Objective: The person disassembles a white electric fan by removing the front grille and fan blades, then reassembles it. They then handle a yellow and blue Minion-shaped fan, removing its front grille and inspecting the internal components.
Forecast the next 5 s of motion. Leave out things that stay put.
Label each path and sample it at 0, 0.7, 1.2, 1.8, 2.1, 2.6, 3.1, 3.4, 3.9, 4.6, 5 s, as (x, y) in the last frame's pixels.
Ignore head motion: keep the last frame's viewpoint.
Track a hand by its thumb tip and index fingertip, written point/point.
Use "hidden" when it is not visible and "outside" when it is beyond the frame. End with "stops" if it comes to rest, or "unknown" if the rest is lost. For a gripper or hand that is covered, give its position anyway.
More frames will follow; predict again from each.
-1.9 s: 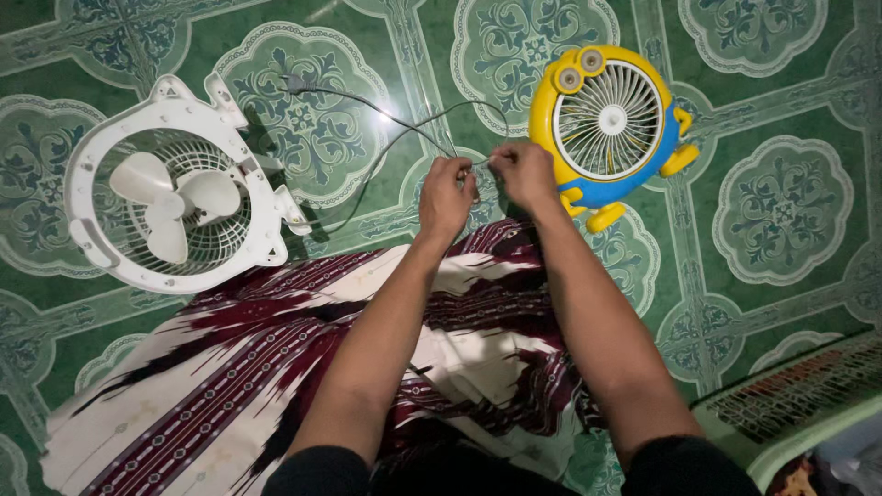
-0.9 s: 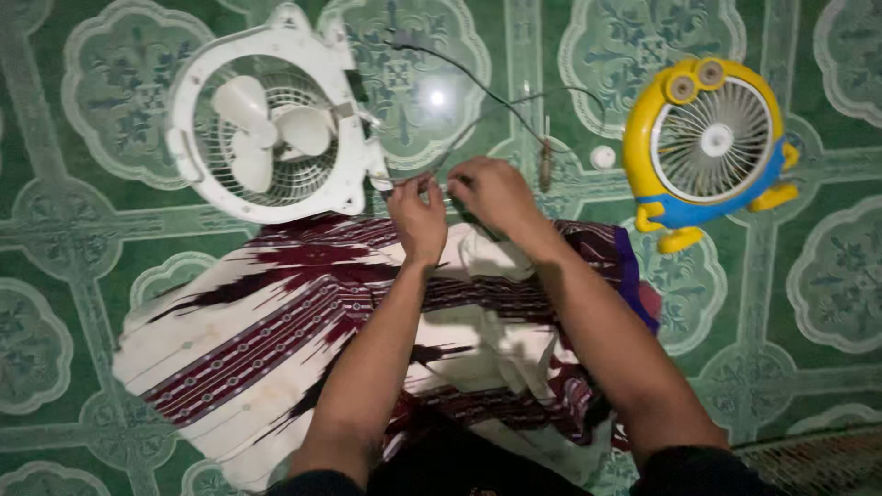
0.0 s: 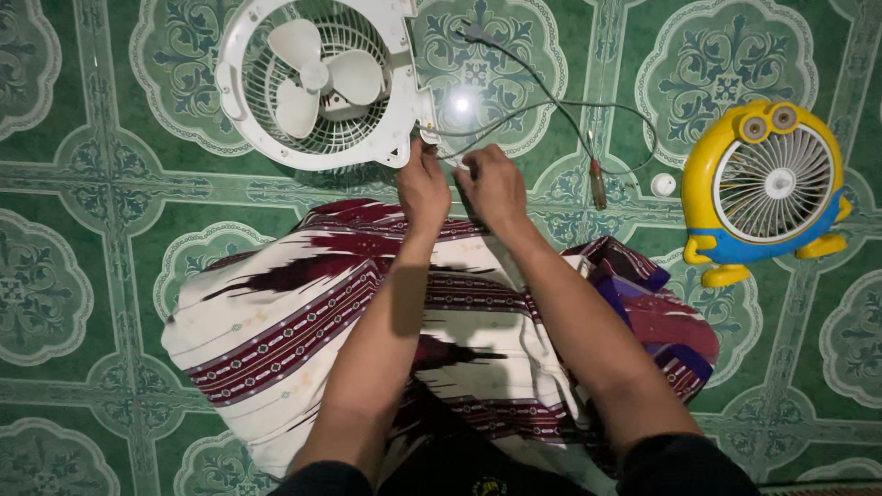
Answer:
white electric fan: (320, 76) (320, 76) (320, 76) (320, 76) (320, 76) (331, 90) (350, 99) (371, 99) (383, 102) (387, 98) (403, 94)
left hand: (428, 154)/(432, 144) (583, 167)/(581, 161) (645, 172)/(643, 164) (600, 161)/(590, 146) (459, 151)/(443, 143) (362, 168)/(327, 178) (375, 186)/(339, 183) (387, 190)/(350, 184) (393, 191)/(355, 184) (399, 189)/(361, 182) (418, 184)/(380, 181)
right hand: (457, 173)/(466, 163) (629, 155)/(627, 153) (673, 174)/(677, 166) (615, 175)/(620, 169) (515, 160)/(520, 159) (447, 139)/(451, 132) (466, 169)/(468, 159) (472, 180)/(479, 168) (482, 185)/(487, 176) (488, 173)/(490, 169) (489, 171)/(505, 160)

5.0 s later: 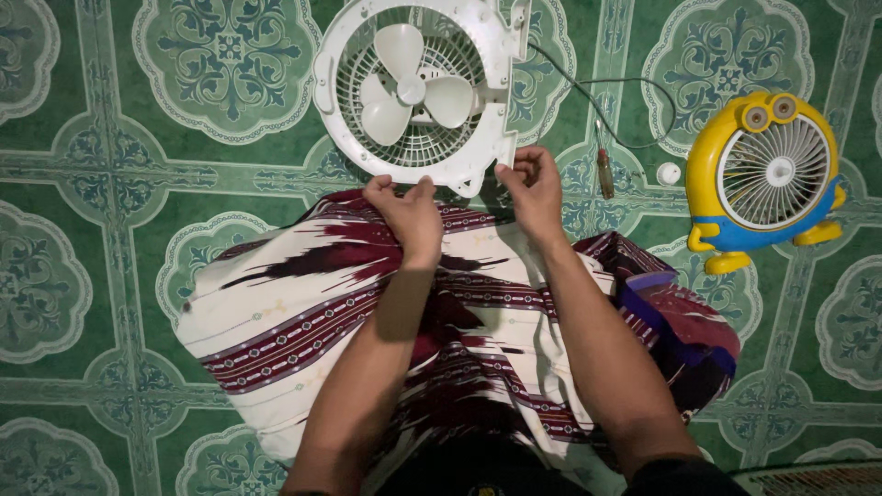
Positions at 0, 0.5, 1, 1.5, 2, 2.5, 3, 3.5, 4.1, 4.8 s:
white electric fan: (413, 90) (424, 94) (440, 104) (441, 117) (451, 136) (447, 143) (451, 143) (456, 141) (455, 144) (448, 142)
left hand: (428, 180)/(389, 176) (439, 181)/(405, 178) (399, 170)/(377, 166) (407, 190)/(386, 177) (428, 167)/(415, 141) (419, 165)/(407, 133) (420, 155)/(402, 127) (415, 152)/(403, 130) (421, 154)/(411, 145) (388, 163)/(353, 131)
right hand: (498, 167)/(513, 156) (491, 174)/(521, 144) (520, 175)/(546, 140) (518, 159)/(551, 123) (531, 163)/(565, 123) (433, 157)/(453, 132) (445, 167)/(450, 131) (461, 165)/(442, 134) (455, 176)/(471, 138) (460, 168)/(469, 125)

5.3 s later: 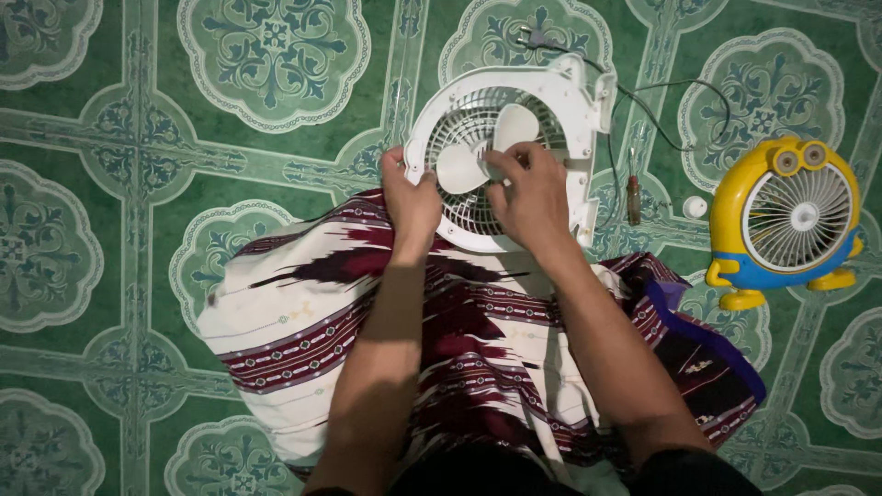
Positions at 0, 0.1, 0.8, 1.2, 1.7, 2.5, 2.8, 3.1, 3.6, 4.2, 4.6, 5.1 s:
white electric fan: (498, 160) (499, 161) (505, 159) (505, 156) (503, 153) (503, 161) (505, 164) (505, 164) (516, 154) (525, 148) stops
left hand: (430, 171)/(411, 151) (431, 169)/(411, 147) (437, 168)/(420, 152) (435, 168)/(416, 150) (433, 165)/(412, 147) (437, 168)/(418, 152) (435, 172)/(418, 152) (436, 168)/(421, 151) (449, 170)/(434, 158) (462, 181)/(447, 171) (469, 182)/(452, 170) (464, 175)/(448, 167)
right hand: (493, 188)/(488, 157) (486, 187)/(492, 154) (494, 183)/(512, 145) (489, 181)/(514, 152) (496, 175)/(545, 148) (520, 174)/(543, 119) (522, 171)/(535, 124) (521, 159)/(544, 119) (494, 178)/(526, 168) (506, 185)/(529, 158) (513, 173)/(538, 171) (515, 165)/(532, 172)

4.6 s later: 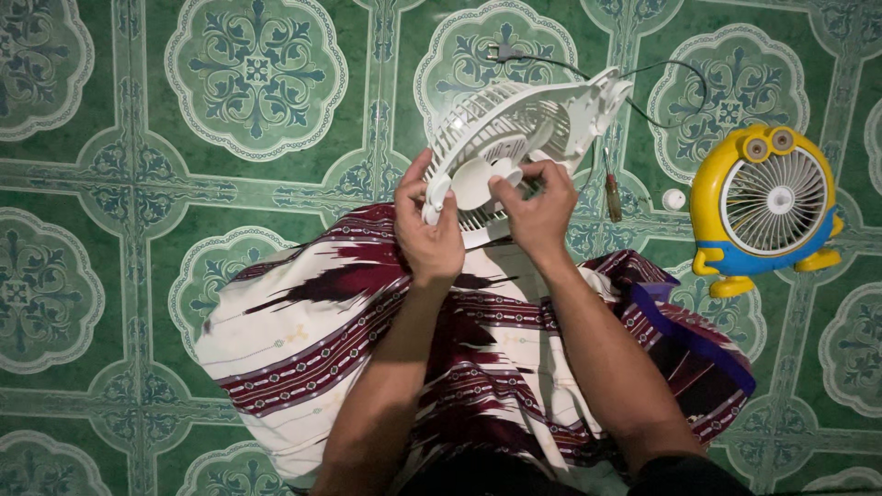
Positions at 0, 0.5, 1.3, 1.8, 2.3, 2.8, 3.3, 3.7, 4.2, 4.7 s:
white electric fan: (507, 154) (508, 153) (483, 155) stops
left hand: (451, 191)/(434, 181) (447, 185)/(430, 179) (426, 184)/(401, 171) stops
right hand: (496, 179)/(520, 175) (497, 171)/(514, 177) (473, 187)/(497, 157) (473, 184)/(492, 161) (476, 186)/(494, 158) (480, 184)/(494, 163) (476, 187)/(487, 153) (493, 180)/(491, 160) (496, 181)/(493, 158) (484, 189)/(493, 160)

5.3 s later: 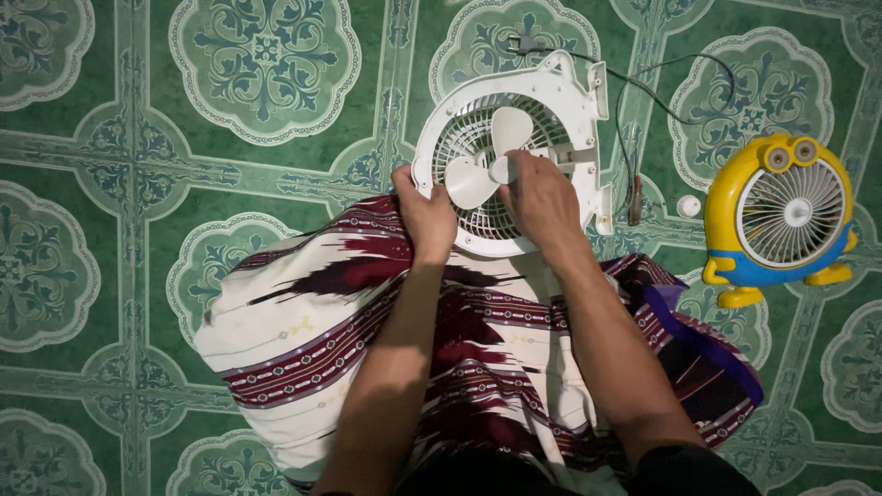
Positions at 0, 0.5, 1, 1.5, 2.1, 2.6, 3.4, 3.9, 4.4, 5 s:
white electric fan: (506, 161) (507, 163) (502, 159) (512, 141) (522, 131) (532, 134) (511, 133) stops
left hand: (437, 187)/(418, 166) (438, 187)/(420, 166) (433, 171)/(425, 162) (439, 163)/(443, 140) (487, 180)/(448, 130) (515, 199)/(463, 131) (522, 207)/(453, 133) (524, 207)/(454, 134) (525, 207)/(457, 140) (525, 209)/(449, 142)
right hand: (501, 188)/(513, 153) (503, 188)/(515, 159) (501, 185)/(510, 147) (517, 162)/(527, 129) (536, 152)/(526, 142) (543, 147)/(531, 128) (556, 145)/(537, 149) (529, 162)/(541, 125) (534, 153)/(534, 148) (533, 158)/(533, 135)

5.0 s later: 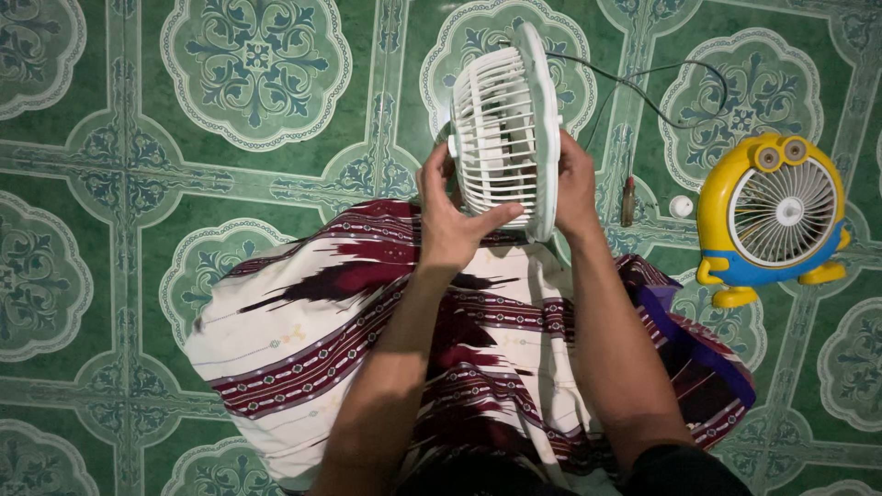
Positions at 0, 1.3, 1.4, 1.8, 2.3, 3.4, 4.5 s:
white electric fan: (506, 132) (485, 135) (483, 138) (479, 142) (476, 146) (478, 157) (475, 160)
left hand: (519, 208)/(443, 143) (408, 166)/(424, 147) (403, 170)/(428, 148) (395, 170)/(425, 150) (383, 179)/(405, 158) (475, 176)/(455, 163) (475, 198)/(457, 171)
right hand: (527, 158)/(527, 135) (502, 183)/(485, 169) (503, 185)/(486, 171) (502, 197)/(482, 183) (510, 184)/(488, 163) (508, 166)/(508, 137) (477, 185)/(485, 155)

